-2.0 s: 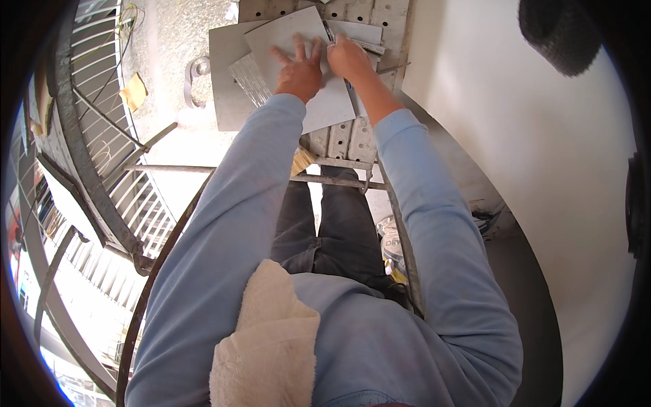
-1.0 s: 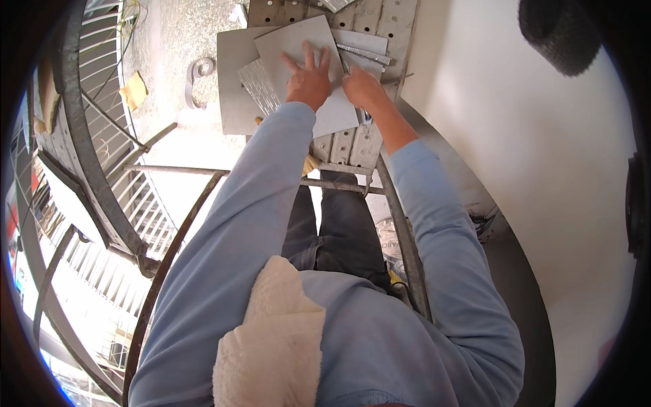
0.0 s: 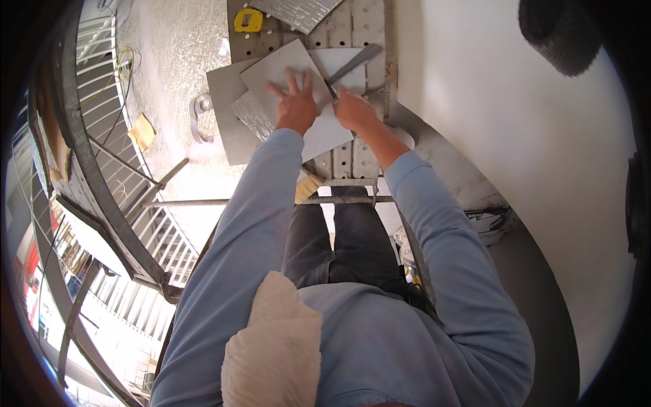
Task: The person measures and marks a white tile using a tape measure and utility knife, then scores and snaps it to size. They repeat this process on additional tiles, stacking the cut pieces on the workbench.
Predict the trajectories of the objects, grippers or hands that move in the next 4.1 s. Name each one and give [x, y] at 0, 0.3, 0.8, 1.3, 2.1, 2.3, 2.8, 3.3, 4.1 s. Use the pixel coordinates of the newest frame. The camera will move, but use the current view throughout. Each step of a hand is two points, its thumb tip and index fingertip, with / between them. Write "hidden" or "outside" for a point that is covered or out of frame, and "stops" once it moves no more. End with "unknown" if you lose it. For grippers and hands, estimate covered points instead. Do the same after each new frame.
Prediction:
blue utility knife: [339, 102] [361, 79] [324, 78] [335, 97] [382, 141] [370, 103] [377, 142] [394, 251] [369, 183]
small plain grey-white tile: [297, 101] [297, 101] [297, 101] [297, 101] [297, 101] [297, 101] [318, 121] [363, 215] [338, 156]
silver foil-faced panel: [267, 116] [267, 116] [267, 116] [267, 116] [267, 116] [267, 116] [284, 109] [322, 107] [122, 60]
left hand: [316, 113]/[307, 71] [314, 114]/[305, 70] [315, 116]/[305, 72] [314, 113]/[304, 72] [320, 103]/[307, 65] [314, 108]/[283, 82] [280, 127]/[261, 130] [305, 125]/[278, 89] [127, 139]/[133, 131]
right hand: [339, 100]/[343, 95] [357, 74]/[360, 75] [321, 81]/[324, 76] [336, 102]/[339, 93] [376, 145]/[380, 137] [352, 103]/[362, 106] [361, 148]/[366, 138] [384, 246]/[393, 229] [353, 184]/[359, 169]

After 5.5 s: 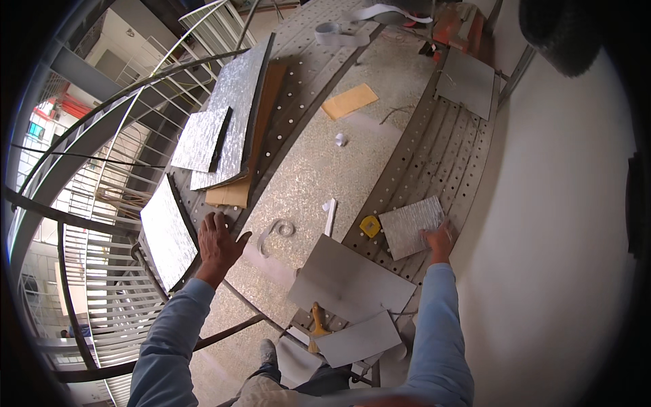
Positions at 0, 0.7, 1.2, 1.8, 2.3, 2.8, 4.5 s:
blue utility knife: [446, 230] [469, 270] [422, 308] [369, 366] [334, 401] [331, 357] [397, 293]
silver foil-faced panel: [414, 227] [435, 241] [383, 281] [362, 287] stops
yellow tape measure: [370, 226] [370, 226] [370, 226] [370, 226] [370, 221] [314, 356] [323, 282]
left hand: [245, 235]/[223, 214] [244, 227]/[224, 210] [250, 226]/[227, 208] [353, 245]/[338, 222] [375, 231]/[367, 212] [325, 343]/[330, 338] [345, 273]/[333, 274]
right hand: [422, 232]/[449, 221] [459, 254]/[463, 261] [412, 291]/[422, 289] [368, 354]/[369, 354] [332, 391]/[333, 392] [328, 337]/[324, 340] [401, 272]/[400, 275]

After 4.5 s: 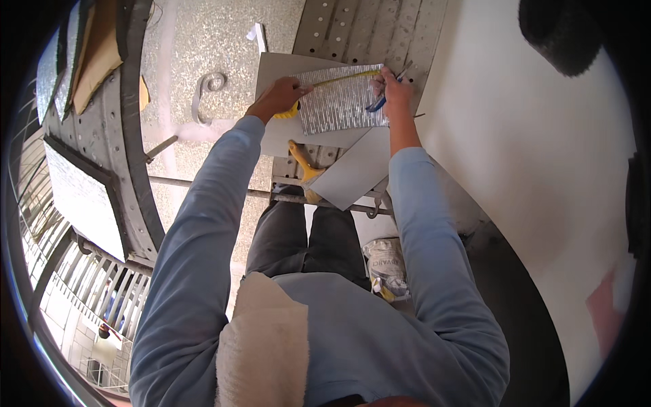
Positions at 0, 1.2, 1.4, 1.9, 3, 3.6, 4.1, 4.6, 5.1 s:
blue utility knife: [386, 96] [381, 92] [380, 91] [380, 89] [377, 89] [377, 89] [352, 95] stops
yellow tape measure: [288, 110] [302, 101] [303, 100] [308, 94] [311, 94] [312, 93] [315, 94] stops
left hand: [310, 89]/[295, 95] [317, 73]/[301, 81] [320, 74]/[302, 82] [329, 71]/[302, 76] [330, 71]/[303, 78] [330, 71]/[304, 78] stops
right hand: [383, 69]/[383, 73] [383, 69]/[384, 71] [382, 69]/[383, 71] [381, 68]/[382, 70] [381, 67]/[381, 69] [389, 70]/[390, 71] [342, 81]/[348, 78] [344, 87]/[349, 83] [347, 92]/[350, 89]

